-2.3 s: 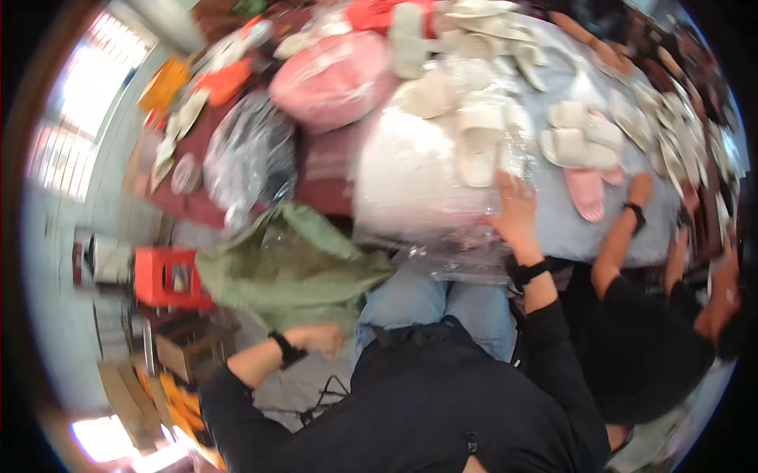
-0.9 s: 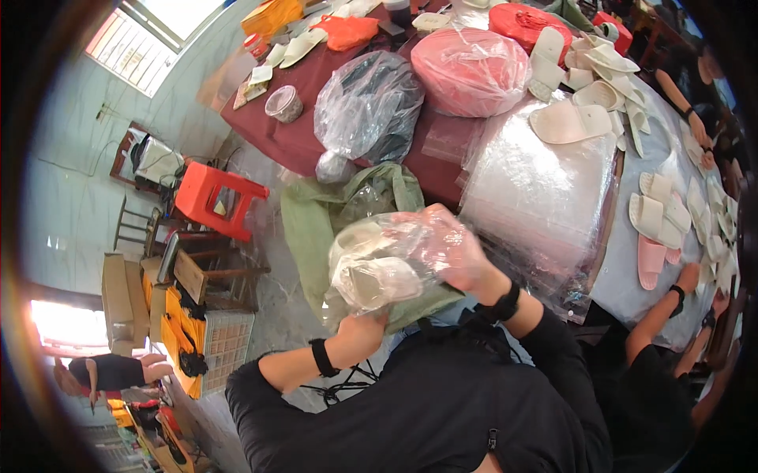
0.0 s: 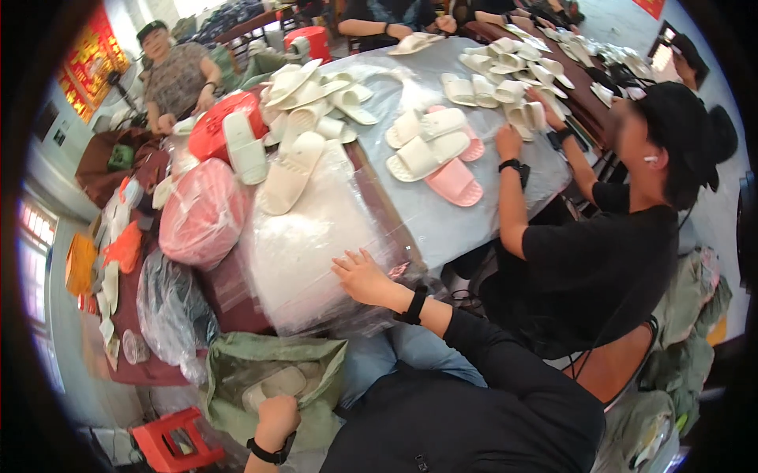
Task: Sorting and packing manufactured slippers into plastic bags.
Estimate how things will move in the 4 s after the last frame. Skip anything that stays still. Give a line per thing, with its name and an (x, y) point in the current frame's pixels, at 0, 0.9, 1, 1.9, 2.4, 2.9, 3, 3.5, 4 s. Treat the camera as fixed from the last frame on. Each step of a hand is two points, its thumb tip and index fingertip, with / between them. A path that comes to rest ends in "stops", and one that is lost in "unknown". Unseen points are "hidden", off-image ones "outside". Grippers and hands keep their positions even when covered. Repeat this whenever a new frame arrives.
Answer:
green woven sack: (275, 384) (280, 389) (258, 382) stops
pair of white slippers: (426, 144) (426, 144) (426, 144) (408, 172) (392, 180) (413, 187) (407, 189) (408, 196) (408, 196)
left hand: (290, 410)/(287, 410) (306, 358)/(300, 343) (318, 304)/(308, 290) (333, 277)/(314, 266) (336, 277)/(317, 266) (342, 265)/(324, 253) (337, 267)/(318, 256) (388, 364)/(383, 363) (325, 351)/(326, 351)
right hand: (345, 285)/(333, 265) (373, 255)/(367, 231) (382, 226)/(382, 202) (402, 175)/(408, 170) (397, 174)/(398, 176) (408, 204)/(416, 194) (403, 206)/(412, 191) (437, 291)/(437, 285) (460, 353)/(457, 365)

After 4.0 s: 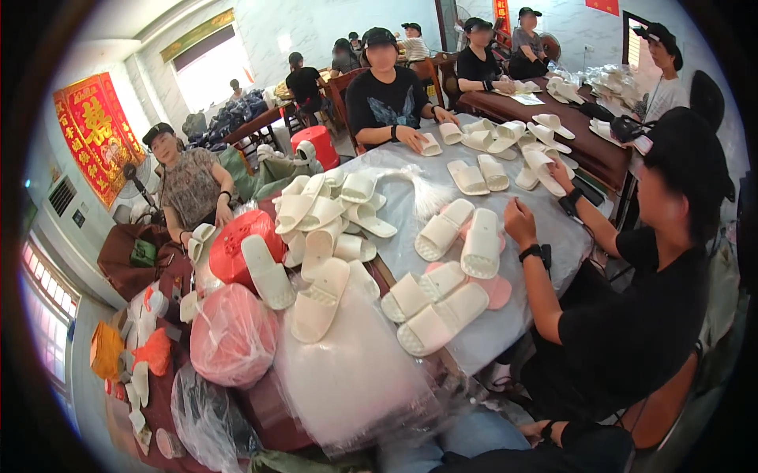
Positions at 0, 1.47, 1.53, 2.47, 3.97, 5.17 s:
left hand: (369, 456)/(370, 455) (357, 406)/(359, 408) (357, 410)/(360, 411) (383, 459)/(384, 459) outside (316, 345)/(295, 329)
right hand: (508, 433)/(506, 445) (478, 400)/(482, 395) (477, 402)/(481, 397) (473, 404)/(467, 402) (437, 327)/(436, 314) (416, 320)/(425, 306)

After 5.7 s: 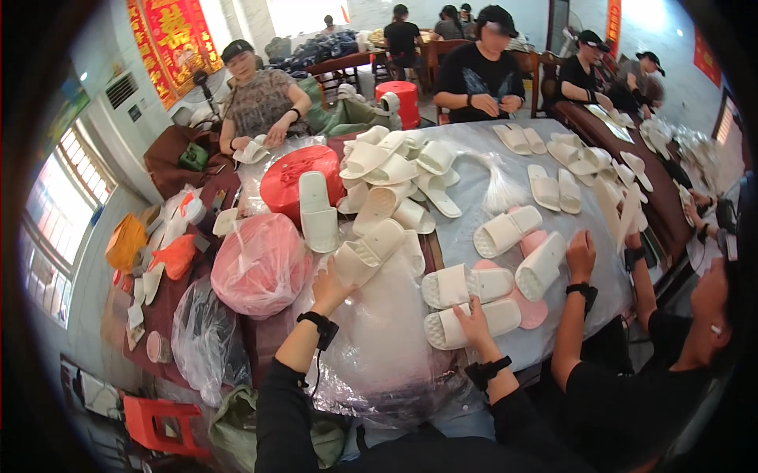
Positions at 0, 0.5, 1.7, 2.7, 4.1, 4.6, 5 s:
pair of white slippers: (469, 305) (473, 305) (472, 305) (474, 295) (469, 306) (450, 339) (455, 376)
beige slipper: (368, 252) (379, 233) (470, 141) (486, 195) stops
pale greenish-white slipper: (317, 212) (328, 214) hidden (461, 214) stops
left hand: (354, 288)/(329, 260) (370, 274)/(343, 243) (465, 189)/(427, 159) (377, 394)/(372, 373) (374, 368)/(371, 354) (386, 393)/(393, 369) (389, 390)/(389, 360)
right hand: (454, 307)/(465, 297) (457, 308)/(469, 296) (456, 309)/(467, 299) (456, 301)/(473, 287) (461, 312)/(471, 301) (477, 341)/(475, 344) (465, 383)/(468, 388)

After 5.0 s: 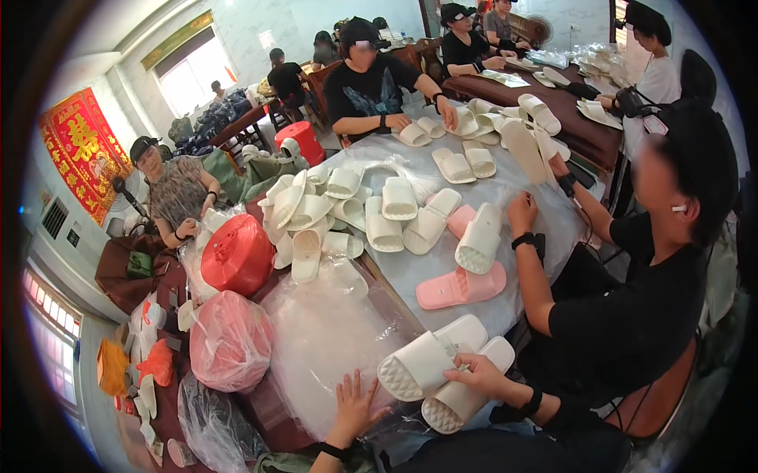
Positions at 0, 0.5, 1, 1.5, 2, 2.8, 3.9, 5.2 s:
pair of white slippers: (448, 371) (453, 383) (449, 395) (454, 400) (442, 381) (428, 364) (419, 340) (420, 343)
clear plastic bag: hidden hidden hidden (352, 355) (360, 357) (381, 355) (398, 338) (398, 347)
left hand: (390, 409)/(377, 382) (373, 396)/(379, 378) (376, 407)/(372, 389) (377, 392)/(371, 370) (379, 382)/(371, 362) (372, 381)/(364, 360) (336, 415)/(333, 398) (297, 453)/(250, 460)
right hand: (447, 375)/(453, 378) (448, 387)/(456, 388) (445, 402)/(454, 398) (451, 399)/(461, 399) (454, 370)/(443, 375) (440, 366)/(425, 355) (419, 339)/(406, 330) (418, 347)/(409, 336)

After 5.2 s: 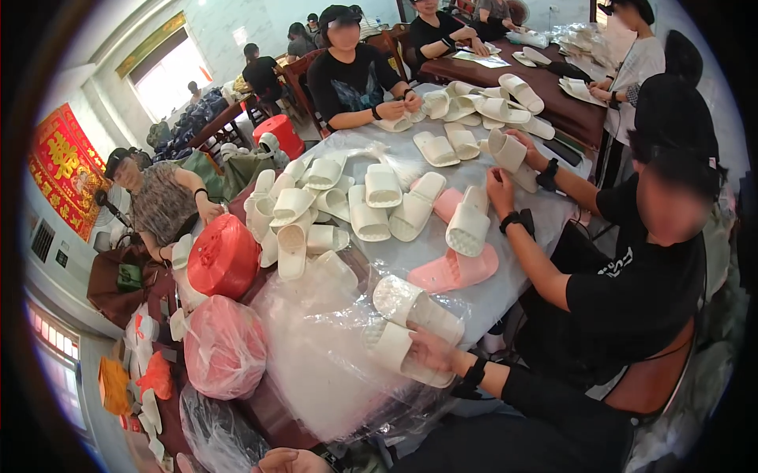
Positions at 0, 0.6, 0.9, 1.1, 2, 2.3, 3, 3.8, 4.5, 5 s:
pair of white slippers: (412, 331) (411, 330) (409, 331) (410, 332) (362, 333) (360, 337) (355, 329) (347, 329) stops
clear plastic bag: (391, 337) (390, 336) (388, 337) (388, 339) (368, 339) (370, 343) (359, 337) (357, 339) (360, 341) (369, 349)
left hand: (301, 458)/(255, 471) (288, 470)/outside (306, 447)/(288, 434) (368, 380)/(357, 370) (383, 375)/(372, 365) (378, 375)/(375, 364) (366, 383)/(359, 368) (361, 391)/(359, 377) (371, 389)/(367, 374) (365, 391)/(366, 380)
right hand: (411, 335)/(401, 325) (411, 335)/(400, 323) (408, 336)/(397, 325) (414, 330)/(399, 320) (382, 328)/(362, 326) (388, 358)/(379, 338) (377, 378)/(367, 360) (384, 375)/(374, 363) (396, 401)/(380, 382) (423, 352)/(428, 321)

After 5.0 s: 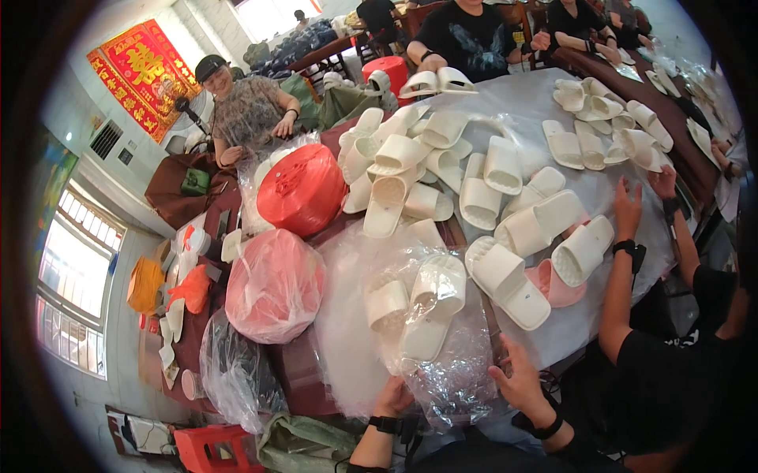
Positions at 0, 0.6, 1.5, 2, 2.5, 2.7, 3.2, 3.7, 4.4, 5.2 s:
green woven sack: (306, 443) (306, 443) (306, 443) (306, 443) (306, 443) (306, 443) (306, 443) (306, 443) (306, 443) outside
pair of white slippers: (417, 305) (413, 309) (406, 312) (363, 402) outside (272, 460) (314, 462) (313, 467) (313, 455) (312, 463)
clear plastic bag: (429, 331) (413, 316) (412, 320) (368, 408) outside (273, 462) (314, 462) (312, 467) (313, 455) (311, 461)
left hand: (407, 374)/(413, 361) (382, 376)/(402, 368) (414, 359)/(428, 358) (369, 422)/(358, 399) outside/(226, 472) (252, 463)/(254, 452) (344, 451)/(346, 449) (337, 461)/(336, 459) (324, 438)/(310, 423) outside
right hand: (491, 366)/(509, 335) (406, 387)/(410, 363) (415, 377)/(438, 337) (436, 370)/(445, 343) (430, 363)/(434, 337) (432, 360)/(435, 337) (429, 362)/(432, 339) (428, 361)/(432, 339) (425, 364)/(428, 341) (420, 367)/(421, 346)

